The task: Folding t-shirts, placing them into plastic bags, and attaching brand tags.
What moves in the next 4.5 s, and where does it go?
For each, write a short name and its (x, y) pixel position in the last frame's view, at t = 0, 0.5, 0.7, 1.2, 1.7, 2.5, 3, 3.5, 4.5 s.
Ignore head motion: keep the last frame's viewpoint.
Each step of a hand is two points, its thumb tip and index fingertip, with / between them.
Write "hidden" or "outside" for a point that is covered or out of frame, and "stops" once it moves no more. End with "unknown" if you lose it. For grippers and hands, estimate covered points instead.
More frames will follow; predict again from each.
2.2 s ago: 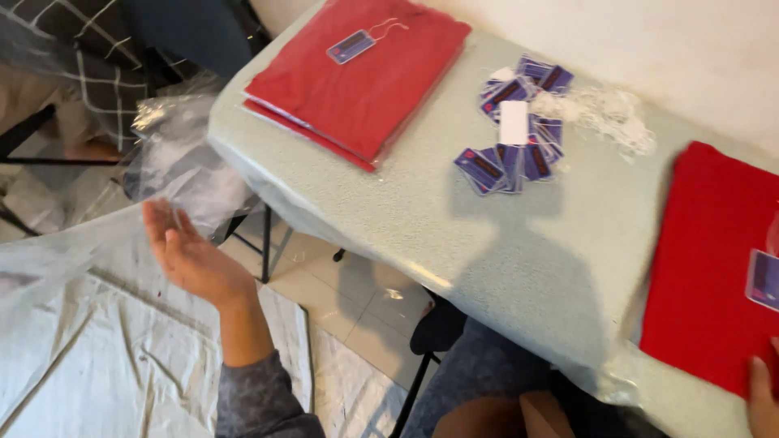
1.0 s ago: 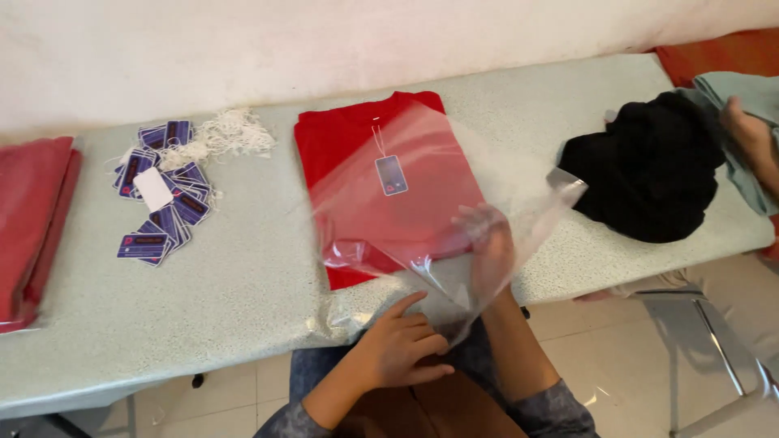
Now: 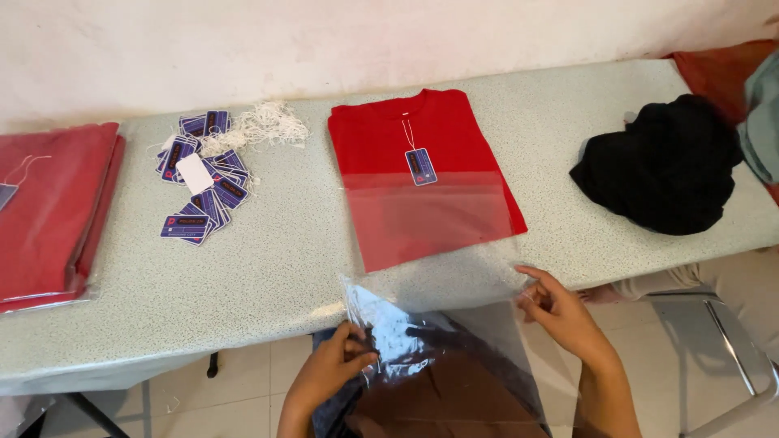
folded red t-shirt with tag: (424, 180) (424, 180) (424, 180) (424, 180) (424, 180) (426, 182) (472, 197) (478, 200) (508, 206)
clear plastic bag: (450, 298) (448, 290) (445, 290) (333, 154) (257, 218) (253, 212) (243, 194) (244, 201) (242, 190)
left hand: (376, 357)/(364, 344) (375, 368)/(364, 327) (375, 406)/(389, 381) (200, 245)/(196, 246) (74, 241)/(19, 220) (285, 287)/(290, 281) (275, 288)/(278, 283) (271, 289)/(272, 283) (270, 287)/(272, 279)
right hand: (520, 301)/(513, 267) (421, 190)/(415, 173) (418, 198)/(429, 194) (410, 17)/outside (333, 241)/(298, 251) (463, 246)/(453, 228) (559, 237)/(549, 229) (467, 280)/(476, 233) (544, 191)/(529, 195)

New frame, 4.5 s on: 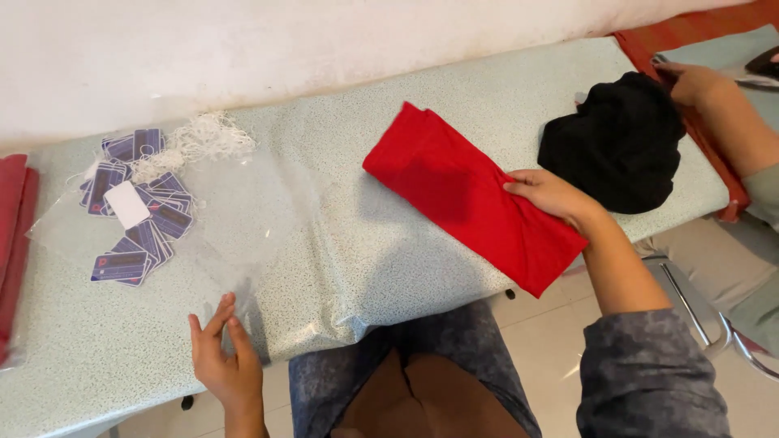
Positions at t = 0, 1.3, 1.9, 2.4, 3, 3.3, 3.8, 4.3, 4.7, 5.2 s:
folded red t-shirt with tag: (472, 198) (382, 323) (395, 227) (400, 229) (401, 237) (407, 264) (386, 272) (380, 276) stops
clear plastic bag: (183, 219) (214, 256) (254, 241) (274, 236) (277, 242) stops
left hand: (229, 320)/(231, 311) (327, 310)/(329, 302) (343, 309)/(346, 298) (362, 339)/(354, 323) (354, 328)/(356, 305) (359, 330)/(354, 297) (369, 330)/(367, 305) (371, 340)/(375, 321) (367, 339)/(374, 316) (366, 334)/(368, 315)
right hand: (505, 184)/(491, 188) (364, 288)/(350, 270) (373, 212)/(376, 179) (474, 224)/(492, 202) (461, 236)/(452, 232) (446, 328)/(440, 325) (355, 317)/(327, 289) (316, 322)/(306, 310) (310, 345)/(275, 324) (301, 336)/(270, 320)

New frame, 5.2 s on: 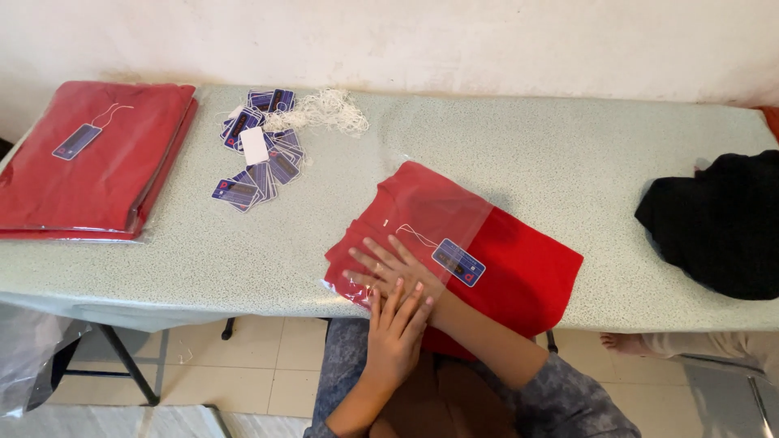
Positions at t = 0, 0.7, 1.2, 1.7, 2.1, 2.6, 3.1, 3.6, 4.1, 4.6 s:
folded red t-shirt with tag: (454, 259) (453, 259) (452, 259) (450, 258) (428, 252) (407, 245) (401, 237) (388, 235) (365, 221) (346, 214)
clear plastic bag: (371, 209) (376, 207) (375, 207) (375, 208) (376, 213) (370, 220) (371, 221) (371, 226) (360, 219) (352, 218)
right hand: (361, 300)/(344, 273) (433, 288)/(426, 241) (439, 278)/(444, 229) (426, 302)/(413, 260) (395, 285)/(389, 241) (365, 279)/(357, 235) (357, 266)/(353, 226) (355, 249)/(350, 206) (332, 259)/(309, 230) (363, 251)/(355, 205)

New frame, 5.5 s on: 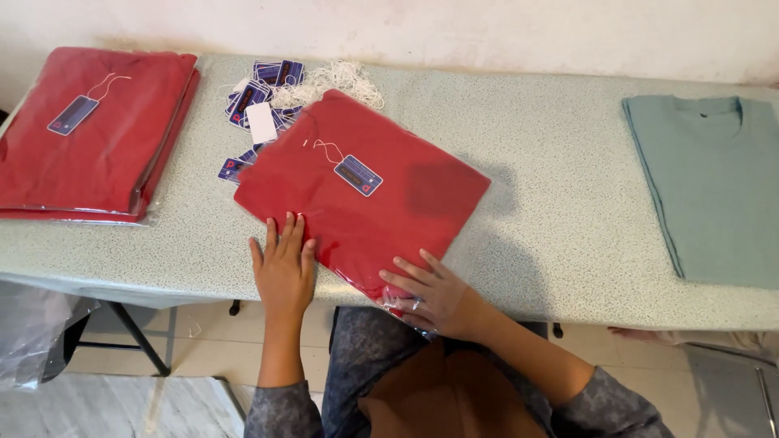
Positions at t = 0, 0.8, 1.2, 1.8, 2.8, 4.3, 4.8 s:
folded red t-shirt with tag: (363, 198) (365, 211) (593, 163) (540, 206) stops
clear plastic bag: (375, 209) (377, 222) (603, 177) (546, 218) (542, 212) (537, 205) (539, 205)
left hand: (312, 240)/(301, 218) (309, 243)/(288, 224) (297, 248)/(292, 229) (306, 244)/(296, 230) (439, 280)/(443, 278) (445, 260)/(432, 261) (446, 260)/(434, 261)
right hand: (401, 318)/(386, 302) (435, 195)/(432, 178) (695, 117)/(690, 100) (492, 223)/(483, 204) (612, 316)/(613, 313) (580, 287)/(580, 282) (529, 283)/(528, 272)

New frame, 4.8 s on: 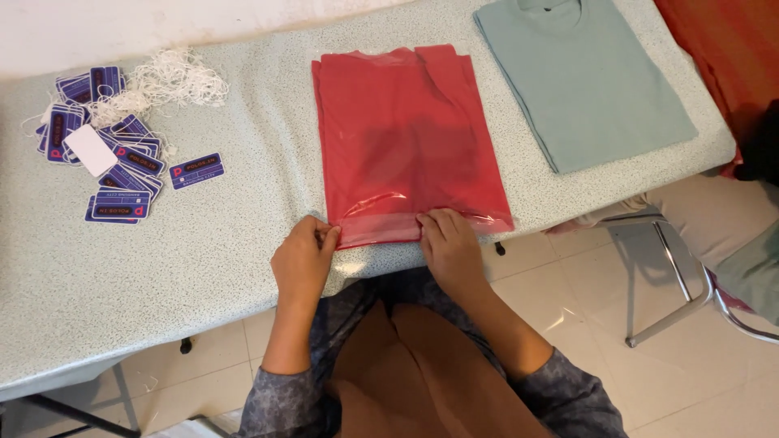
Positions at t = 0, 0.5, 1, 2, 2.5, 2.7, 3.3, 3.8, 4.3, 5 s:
left hand: (340, 233)/(330, 239) (334, 231)/(308, 214) (422, 255)/(404, 226) (427, 262)/(403, 223) (437, 267)/(400, 223) (433, 266)/(400, 223) (367, 252)/(326, 224) (337, 271)/(314, 245) (340, 264)/(322, 244) (342, 263)/(321, 241)
right hand: (425, 228)/(420, 217) (419, 233)/(418, 223) (418, 236)/(418, 220) (417, 238)/(416, 217) (469, 228)/(476, 212) (495, 227)/(495, 209) (500, 226)/(495, 208) (499, 225)/(495, 208) (498, 211)/(501, 195) (338, 229)/(347, 236)

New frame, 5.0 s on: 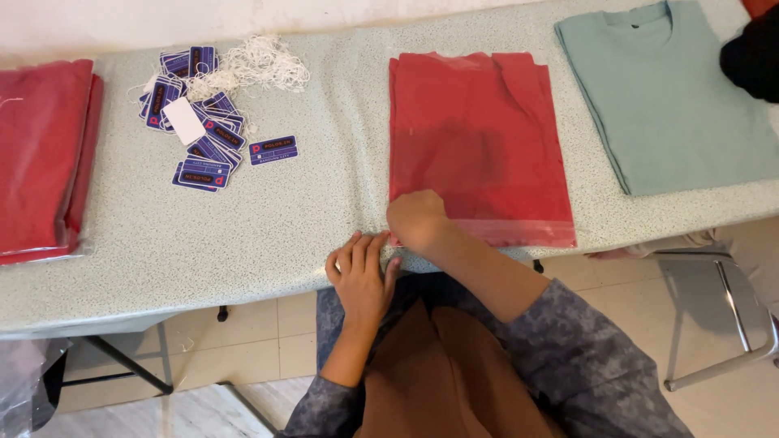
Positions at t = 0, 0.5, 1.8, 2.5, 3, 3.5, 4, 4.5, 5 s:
folded red t-shirt with tag: (478, 150) (478, 150) (478, 150) (478, 150) (478, 150) (478, 150) (474, 169) (510, 138) (442, 207)
clear plastic bag: (478, 150) (477, 154) (480, 156) (481, 155) (481, 155) (481, 155) (478, 169) (515, 138) (444, 207)
left hand: (403, 257)/(385, 234) (401, 257)/(383, 239) (403, 258)/(388, 240) (404, 268)/(383, 236) (468, 302)/(468, 281) (535, 258)/(553, 227) (519, 263)/(535, 249) (556, 91)/(562, 82) (372, 246)/(377, 228)
right hand: (395, 224)/(403, 232) (436, 209)/(439, 214) (552, 235)/(564, 244) (608, 264)/(608, 247) (573, 257)/(599, 234) stops

